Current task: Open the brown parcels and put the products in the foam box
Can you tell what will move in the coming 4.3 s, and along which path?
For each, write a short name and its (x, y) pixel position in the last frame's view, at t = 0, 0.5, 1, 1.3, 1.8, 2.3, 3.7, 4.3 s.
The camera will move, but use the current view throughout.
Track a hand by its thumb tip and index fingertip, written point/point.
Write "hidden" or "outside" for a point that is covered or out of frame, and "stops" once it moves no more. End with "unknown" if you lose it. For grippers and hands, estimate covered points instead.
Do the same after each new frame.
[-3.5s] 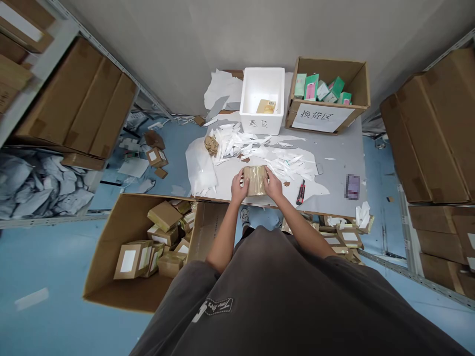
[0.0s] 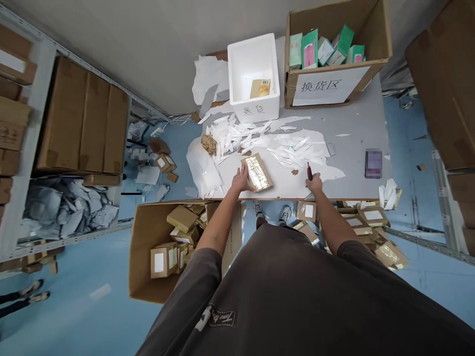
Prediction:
red and black utility knife: (310, 174) (256, 162) (266, 177) (273, 186) (276, 169) (282, 178) (284, 190) (280, 192)
left hand: (257, 193)/(248, 164) (265, 187)/(252, 164) (268, 185)/(253, 163) (265, 185)/(253, 162) (260, 190)/(268, 180) (261, 188)/(266, 177) (263, 194)/(266, 184) (259, 191)/(264, 183)
right hand: (304, 178)/(309, 174) (254, 168)/(256, 163) (259, 189)/(262, 180) (274, 194)/(275, 187) (269, 176)/(276, 169) (279, 177)/(280, 178) (279, 190)/(283, 193) (271, 192)/(284, 199)

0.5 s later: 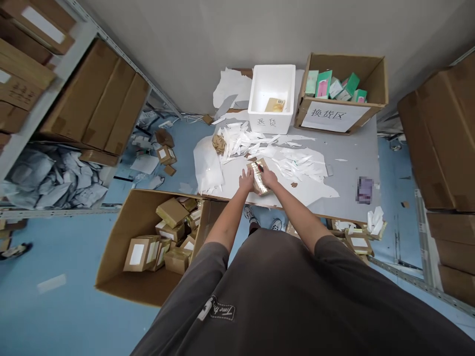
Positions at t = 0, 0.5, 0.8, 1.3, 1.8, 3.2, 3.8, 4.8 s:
red and black utility knife: (260, 167) (268, 183) (272, 193) (277, 178) (282, 186) (282, 198) (278, 199) (278, 194)
left hand: (264, 193)/(255, 169) (267, 191)/(256, 168) (264, 191)/(256, 168) (259, 195)/(268, 186) (260, 193)/(267, 183) (261, 199)/(266, 190) (258, 196)/(264, 189) (265, 188)/(265, 176)
right hand: (257, 173)/(260, 169) (259, 193)/(263, 186) (272, 200)/(274, 194) (269, 183)/(277, 178) (280, 185)/(280, 186) (278, 197)/(281, 201) (270, 197)/(281, 206) (276, 198)/(279, 194)

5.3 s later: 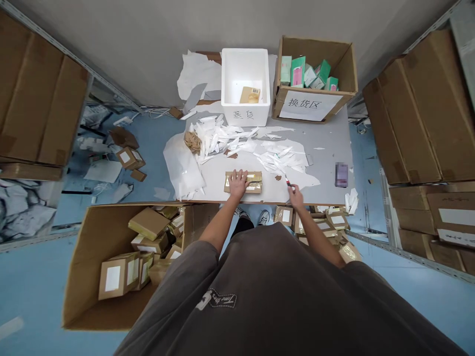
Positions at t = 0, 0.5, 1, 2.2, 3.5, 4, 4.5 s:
small taped brown parcel: (243, 182) (239, 181) (238, 178) (224, 172) (225, 174) (225, 171) (226, 177)
red and black utility knife: (290, 186) (255, 166) (260, 184) (243, 188) hidden (270, 187) (251, 188)
left hand: (250, 183)/(248, 172) (238, 193)/(234, 180) (232, 192)/(241, 187) (227, 191)/(234, 179) (223, 193)/(232, 184) (223, 190)/(232, 177) (231, 185)/(235, 177)
right hand: (287, 188)/(288, 188) (247, 170)/(253, 169) (248, 188)/(257, 185) (241, 186)/(245, 190) unknown

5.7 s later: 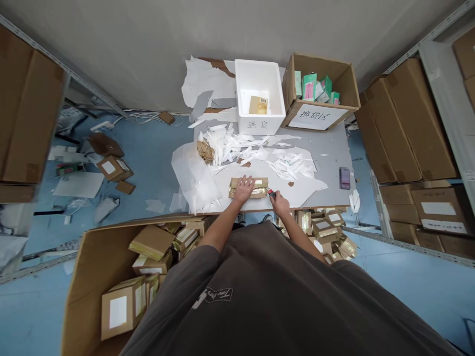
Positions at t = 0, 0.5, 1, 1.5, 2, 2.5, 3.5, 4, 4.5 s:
small taped brown parcel: (249, 188) (250, 187) (255, 187) (255, 189) (249, 188) (253, 180) (252, 182) (253, 183) (259, 184)
red and black utility knife: (272, 195) (280, 198) (272, 184) (271, 198) (276, 193) (273, 194) (254, 172) (254, 173) hidden
left hand: (255, 188)/(256, 180) (257, 189)/(256, 181) (254, 191)/(252, 183) (255, 193)/(248, 185) (242, 192)/(240, 191) (246, 189)/(245, 188) (253, 192)/(249, 172) (254, 192)/(249, 172) (260, 192)/(250, 174)
right hand: (270, 196)/(274, 196) (277, 198)/(280, 199) (263, 182)/(269, 185) (269, 197)/(264, 190) (270, 192)/(266, 185) (271, 194)/(266, 185) (254, 174)/(255, 175) (254, 175)/(256, 175) unknown

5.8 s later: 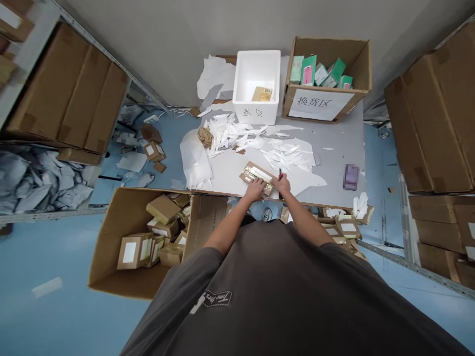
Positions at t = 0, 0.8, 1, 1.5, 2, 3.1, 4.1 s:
red and black utility knife: (281, 181) (284, 194) (285, 198) (281, 203) (284, 205) (288, 192) (277, 182)
left hand: (261, 193)/(267, 183) (258, 194)/(263, 185) (258, 194)/(263, 185) (258, 194)/(264, 183) (263, 184)/(262, 168) (265, 185)/(260, 171) (254, 193)/(261, 187)
right hand: (270, 181)/(280, 177) (272, 190)/(278, 193) (270, 190)/(277, 194) (271, 194)/(276, 199) (279, 194)/(276, 199) (281, 189)/(286, 190) (266, 185)/(275, 184)

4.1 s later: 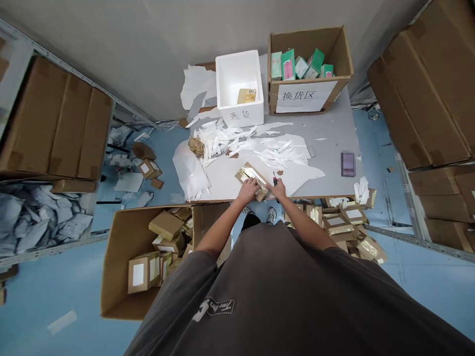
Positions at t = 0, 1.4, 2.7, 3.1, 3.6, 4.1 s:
red and black utility knife: (275, 181) (279, 198) (287, 205) (277, 197) (270, 190) (314, 188)
left hand: (254, 195)/(260, 188) (257, 200)/(259, 183) (258, 192)/(258, 173) (261, 187)/(259, 174) stops
right hand: (265, 186)/(274, 183) (266, 195)/(273, 197) (277, 195)/(280, 201) (274, 197)/(274, 196) (268, 196)/(270, 191) (291, 182)/(294, 185)

